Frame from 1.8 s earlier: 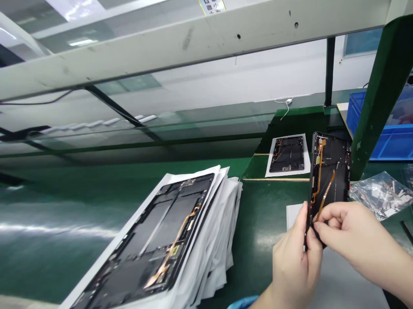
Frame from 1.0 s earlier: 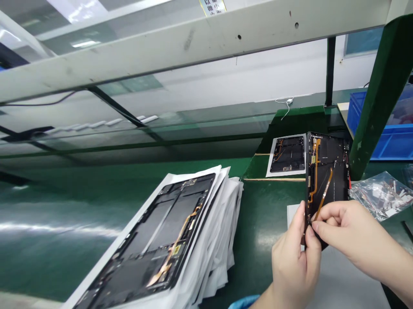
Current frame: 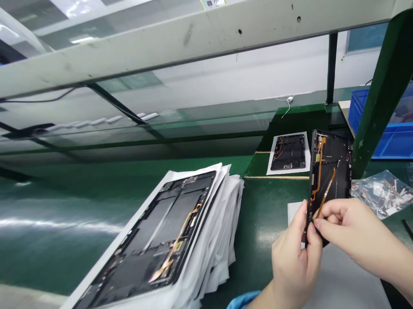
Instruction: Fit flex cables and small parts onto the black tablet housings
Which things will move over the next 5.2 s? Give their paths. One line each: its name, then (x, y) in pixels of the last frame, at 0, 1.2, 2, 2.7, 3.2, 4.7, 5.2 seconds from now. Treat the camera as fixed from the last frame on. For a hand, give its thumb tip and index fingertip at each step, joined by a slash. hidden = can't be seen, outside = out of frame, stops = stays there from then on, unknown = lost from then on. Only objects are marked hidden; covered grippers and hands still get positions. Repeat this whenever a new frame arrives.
black tablet housing: (330, 186) (357, 210) (369, 210) stops
thin orange flex cable: (327, 192) (347, 206) (359, 213) (360, 215) (360, 215) (360, 217) (355, 210)
left hand: (309, 228)/(307, 202) (319, 218)/(319, 200) (336, 228)/(331, 215) (334, 233)/(334, 219) (336, 233)/(337, 227) (337, 237)/(338, 232) (335, 236)/(338, 235)

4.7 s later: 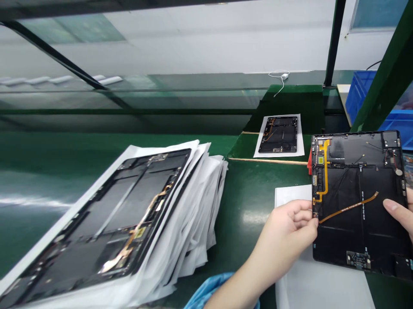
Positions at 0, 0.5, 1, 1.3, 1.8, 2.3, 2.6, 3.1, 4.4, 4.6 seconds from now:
thin orange flex cable: (350, 207) (345, 200) (347, 204) (346, 204) (347, 204) (347, 203) (345, 201) stops

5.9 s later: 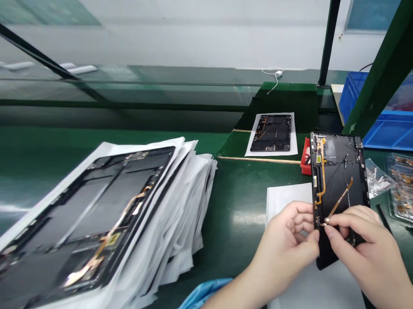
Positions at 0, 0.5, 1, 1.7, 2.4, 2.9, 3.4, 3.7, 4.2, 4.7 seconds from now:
thin orange flex cable: (339, 200) (339, 200) (335, 197) (344, 206) (341, 211) (341, 207) (341, 202) (340, 200) (336, 201) (336, 200)
left hand: (327, 237)/(322, 219) (326, 237)/(325, 220) (326, 236)/(326, 219) (323, 235)/(324, 216) (320, 233)/(322, 216) (320, 233)/(320, 213) (323, 227)/(318, 210) (316, 216)/(317, 201) (309, 211)/(314, 196) (302, 210)/(313, 194)
right hand: (328, 228)/(327, 232) (330, 228)/(332, 242) (329, 229)/(330, 244) (325, 232)/(321, 240) (323, 232)/(317, 243) (324, 228)/(320, 233) unknown

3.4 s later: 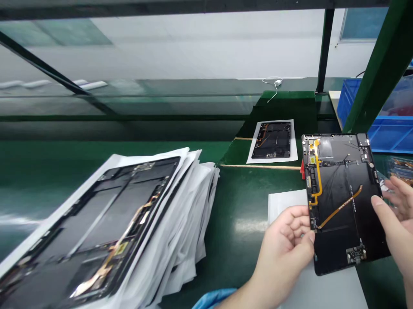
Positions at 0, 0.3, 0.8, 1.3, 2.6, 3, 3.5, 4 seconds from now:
black tablet housing: (345, 202) (347, 200) (344, 201) (344, 202) (338, 200) (342, 204) (343, 210) (334, 279)
thin orange flex cable: (341, 207) (340, 204) (336, 206) (335, 204) (324, 194) (335, 199) (334, 221) (325, 229)
left hand: (323, 232)/(319, 215) (316, 221)/(317, 206) (310, 217)/(314, 201) (303, 216)/(313, 199) (308, 214)/(306, 202) (317, 224)/(315, 207) (317, 224)/(318, 208) (314, 233)/(326, 233)

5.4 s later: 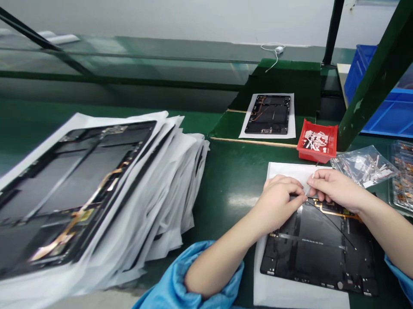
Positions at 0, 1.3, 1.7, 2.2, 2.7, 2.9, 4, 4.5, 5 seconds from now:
thin orange flex cable: (310, 186) (311, 184) (311, 185) (310, 185) (309, 183) (309, 183) (306, 181) (312, 192) (320, 214)
white adhesive backing strip: hidden hidden hidden (305, 200) (303, 215) (301, 216) hidden hidden hidden
left hand: (306, 197)/(306, 201) (308, 199)/(308, 209) (306, 198)/(304, 210) (301, 202)/(303, 208) (288, 222)/(290, 227) (286, 221)/(289, 227) (297, 146)/(300, 147) (299, 201)/(302, 202) (300, 208)/(302, 208)
right hand: (307, 182)/(310, 190) (306, 194)/(314, 201) (306, 198)/(313, 202) (308, 194)/(314, 199) (310, 189)/(315, 193) (307, 185)/(313, 191) (300, 184)/(301, 187) (312, 204)/(314, 207) (326, 216)/(322, 222)

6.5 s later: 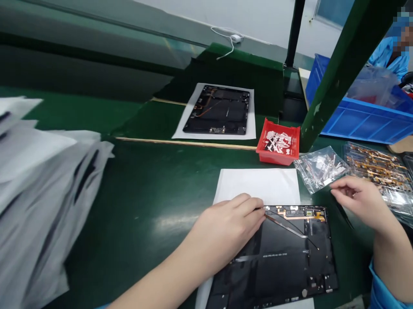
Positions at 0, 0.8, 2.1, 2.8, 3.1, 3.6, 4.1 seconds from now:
black plastic pry tool: (343, 210) (324, 199) (280, 209) (278, 214) stops
left hand: (261, 214)/(261, 219) (260, 228)/(259, 222) (262, 242)/(263, 229) (262, 238)/(264, 223) (261, 238)/(263, 223) (261, 239)/(263, 224) (258, 234)/(260, 227)
right hand: (332, 193)/(327, 192) (330, 200)/(328, 195) (293, 213)/(284, 212) (290, 217)/(280, 217) stops

